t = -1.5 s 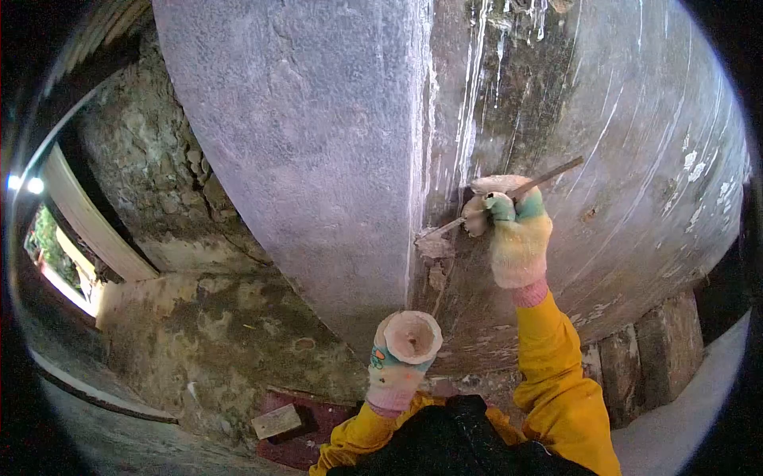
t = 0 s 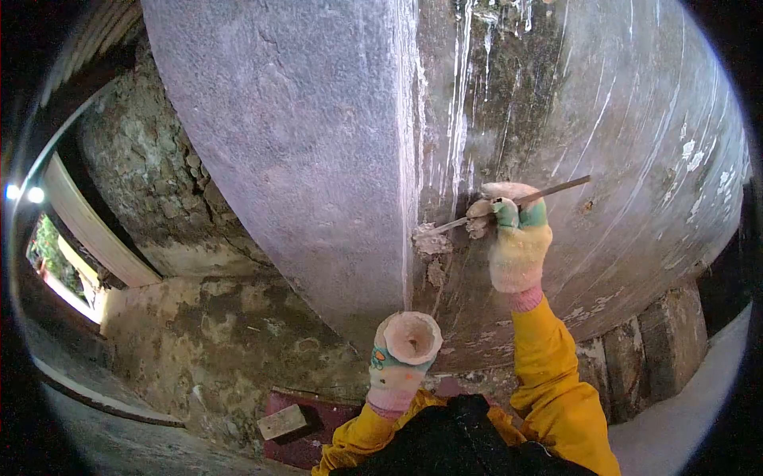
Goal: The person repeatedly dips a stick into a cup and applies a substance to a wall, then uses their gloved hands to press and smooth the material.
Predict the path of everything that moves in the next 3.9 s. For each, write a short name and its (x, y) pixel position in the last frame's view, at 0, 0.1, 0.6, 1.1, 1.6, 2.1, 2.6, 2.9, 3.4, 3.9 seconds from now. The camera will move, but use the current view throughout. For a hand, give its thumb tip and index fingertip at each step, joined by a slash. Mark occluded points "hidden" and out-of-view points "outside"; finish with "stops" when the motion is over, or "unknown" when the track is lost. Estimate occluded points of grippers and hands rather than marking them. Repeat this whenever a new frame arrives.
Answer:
thin plaster-caked stick: (505, 207) (505, 210) (509, 219) (509, 226) (510, 229) (510, 228) (510, 225) (522, 236) (529, 232) (533, 230)
right hand: (505, 198)/(495, 189) (504, 199)/(494, 192) (511, 210)/(502, 201) (511, 217)/(502, 208) (514, 221)/(505, 213) (515, 220)/(506, 210) (515, 216)/(510, 205) (533, 226)/(527, 217) (538, 219)/(532, 211) (544, 218)/(537, 209)

